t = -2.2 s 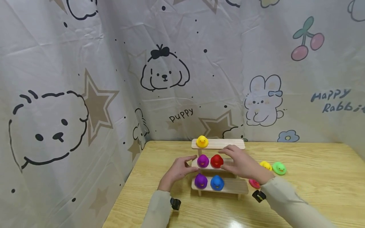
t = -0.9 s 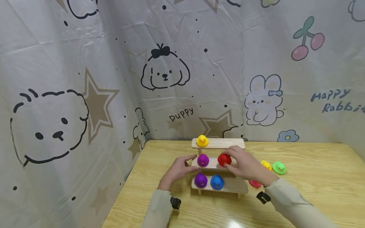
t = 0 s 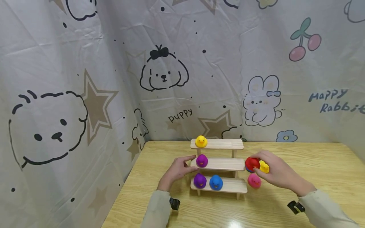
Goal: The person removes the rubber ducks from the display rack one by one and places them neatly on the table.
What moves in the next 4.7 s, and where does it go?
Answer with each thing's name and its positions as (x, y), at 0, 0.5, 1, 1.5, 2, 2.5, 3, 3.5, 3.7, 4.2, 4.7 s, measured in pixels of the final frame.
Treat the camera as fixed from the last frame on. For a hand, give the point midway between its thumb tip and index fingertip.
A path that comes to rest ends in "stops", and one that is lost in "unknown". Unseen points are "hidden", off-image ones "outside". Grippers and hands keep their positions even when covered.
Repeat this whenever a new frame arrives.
red rubber duck: (253, 164) (267, 169) (272, 176) (272, 181) stops
right hand: (250, 163) (263, 169) (269, 175) (267, 181) (267, 183) (265, 182) (265, 182) (267, 179) (266, 178) (257, 180) (246, 183)

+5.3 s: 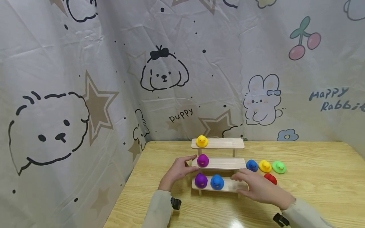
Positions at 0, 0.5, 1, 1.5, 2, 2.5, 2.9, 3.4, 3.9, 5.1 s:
blue rubber duck: (217, 182) (217, 182) (217, 182) (217, 183) (218, 183) (226, 182) (235, 179) (247, 179) (263, 174) (287, 174)
right hand: (232, 184) (220, 183) (215, 183) (213, 182) (215, 182) (223, 180) (232, 178) (244, 178) (260, 174) (282, 173)

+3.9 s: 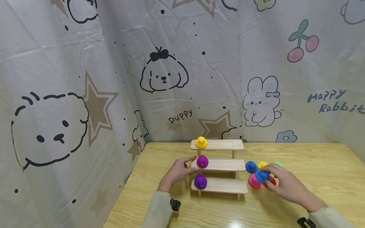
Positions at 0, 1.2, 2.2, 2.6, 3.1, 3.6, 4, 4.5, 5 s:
blue rubber duck: (262, 175) (286, 175) (288, 181) stops
right hand: (259, 175) (281, 174) (283, 180) (282, 182) (281, 182) (281, 182) (281, 176) (266, 167) (248, 160)

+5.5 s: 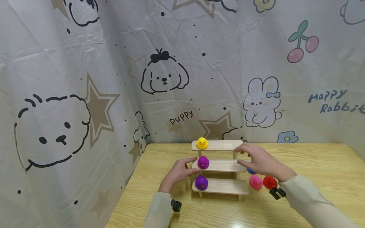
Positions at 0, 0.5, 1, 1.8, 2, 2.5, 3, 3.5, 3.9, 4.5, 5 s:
yellow rubber duck: (202, 144) (202, 144) (202, 144) (202, 144) (202, 144) (202, 143) (204, 144) (218, 143) (235, 145) (258, 159) (265, 175)
right hand: (234, 156) (223, 152) (214, 147) (203, 143) (201, 143) (200, 143) (202, 142) (214, 142) (231, 144) (254, 158) (261, 175)

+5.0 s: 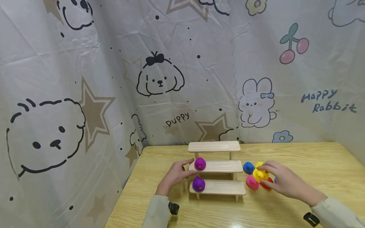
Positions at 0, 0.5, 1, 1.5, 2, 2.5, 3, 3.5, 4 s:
yellow rubber duck: (261, 174) (260, 185) (261, 191) (260, 196) (259, 196) (257, 195) stops
right hand: (257, 175) (256, 186) (257, 191) (255, 197) (254, 196) (253, 195) (253, 194) (248, 183) (232, 173)

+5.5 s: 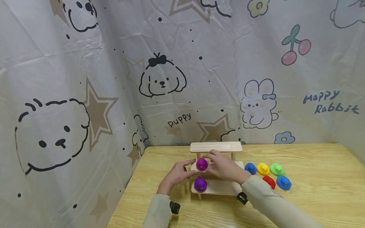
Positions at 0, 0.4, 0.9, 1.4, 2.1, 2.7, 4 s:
magenta-purple rubber duck: (202, 165) (202, 164) (202, 164) (204, 165) (217, 165) (240, 164) (271, 180)
right hand: (202, 163) (200, 164) (200, 164) (201, 163) (215, 164) (237, 163) (267, 180)

